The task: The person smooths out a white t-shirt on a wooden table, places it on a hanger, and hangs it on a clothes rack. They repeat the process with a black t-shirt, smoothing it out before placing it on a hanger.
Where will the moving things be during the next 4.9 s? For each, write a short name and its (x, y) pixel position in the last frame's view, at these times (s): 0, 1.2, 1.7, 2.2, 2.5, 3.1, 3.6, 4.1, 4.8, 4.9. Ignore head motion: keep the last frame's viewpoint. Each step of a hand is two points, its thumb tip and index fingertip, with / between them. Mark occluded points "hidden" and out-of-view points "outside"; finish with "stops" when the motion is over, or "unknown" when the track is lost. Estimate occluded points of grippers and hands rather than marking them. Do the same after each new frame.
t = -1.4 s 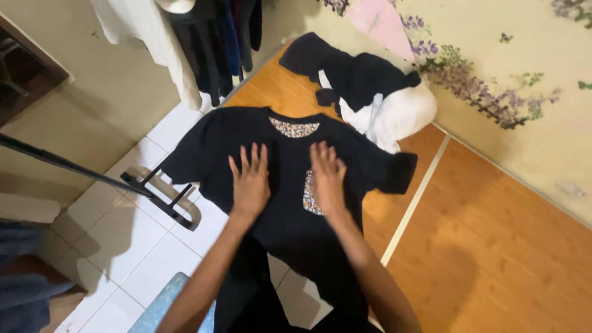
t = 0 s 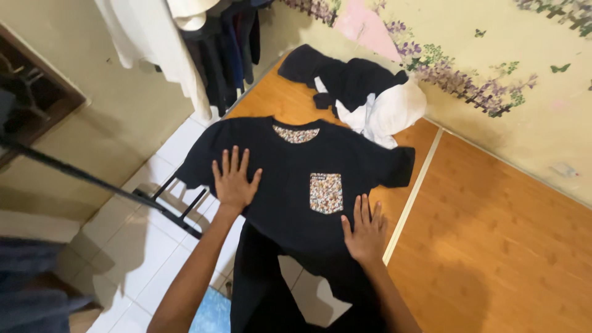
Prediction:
black t-shirt with floral pocket: (291, 190) (290, 176) (298, 185) (300, 195) (301, 198) (295, 197) (294, 193) (295, 190) (290, 187) (290, 187)
left hand: (259, 171)/(245, 150) (249, 139)/(237, 118) (292, 192)/(280, 169) (290, 203)/(282, 180) (290, 203)/(282, 179) (332, 232)/(327, 209) (253, 178)/(236, 160) (294, 186)/(278, 170) (244, 143)/(228, 130) (264, 144)/(243, 133)
right hand: (344, 218)/(360, 198) (306, 148)/(308, 129) (310, 200)/(317, 175) (307, 250)/(313, 225) (331, 263)/(335, 238) (346, 258)/(359, 236) (347, 256)/(355, 235) (336, 203)/(340, 191) (309, 167)/(315, 151) (310, 167)/(314, 151)

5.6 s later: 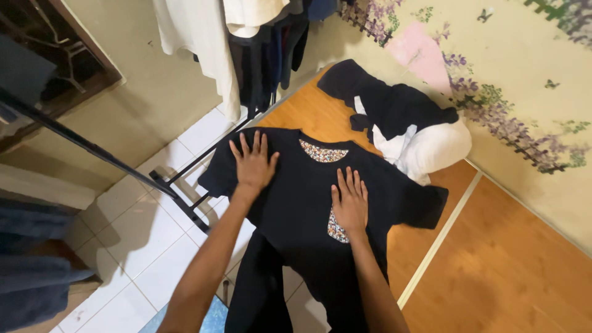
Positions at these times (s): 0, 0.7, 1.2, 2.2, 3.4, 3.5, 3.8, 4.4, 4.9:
black t-shirt with floral pocket: (307, 203) (309, 209) (312, 212) (312, 219) (315, 214) (315, 215) (313, 213) (309, 210) (309, 208)
left hand: (279, 155)/(267, 136) (296, 199)/(288, 175) (296, 200)/(288, 176) (319, 239)/(320, 226) (317, 219)/(309, 192) (314, 220)/(307, 194) (313, 221)/(305, 194) (309, 220)/(302, 194) (289, 164)/(278, 142)
right hand: (334, 186)/(340, 170) (317, 217)/(328, 193) (338, 229)/(347, 207) (334, 277)/(341, 254) (336, 275)/(341, 254) (336, 277)/(340, 254) (352, 228)/(356, 214) (346, 176)/(358, 157) (332, 185)/(341, 165)

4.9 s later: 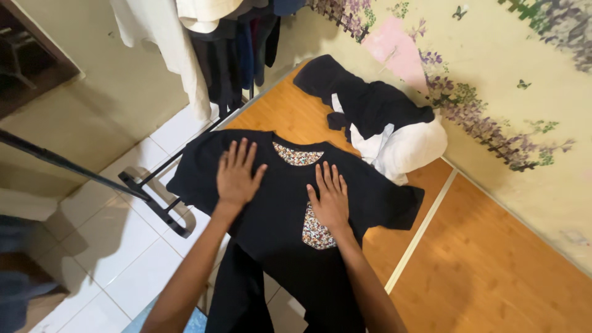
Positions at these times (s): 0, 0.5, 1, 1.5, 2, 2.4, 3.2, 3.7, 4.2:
black t-shirt with floral pocket: (287, 210) (285, 214) (285, 213) (287, 213) (284, 186) stops
left hand: (265, 165)/(253, 141) (264, 194)/(247, 171) (250, 197)/(238, 173) (253, 196)/(240, 173) (243, 183)/(233, 165) (202, 93)/(205, 94) outside outside outside
right hand: (309, 186)/(319, 165) (309, 187)/(319, 167) (310, 187)/(319, 167) (305, 218)/(314, 198) (305, 202)/(306, 193) (268, 116)/(263, 108) outside outside outside

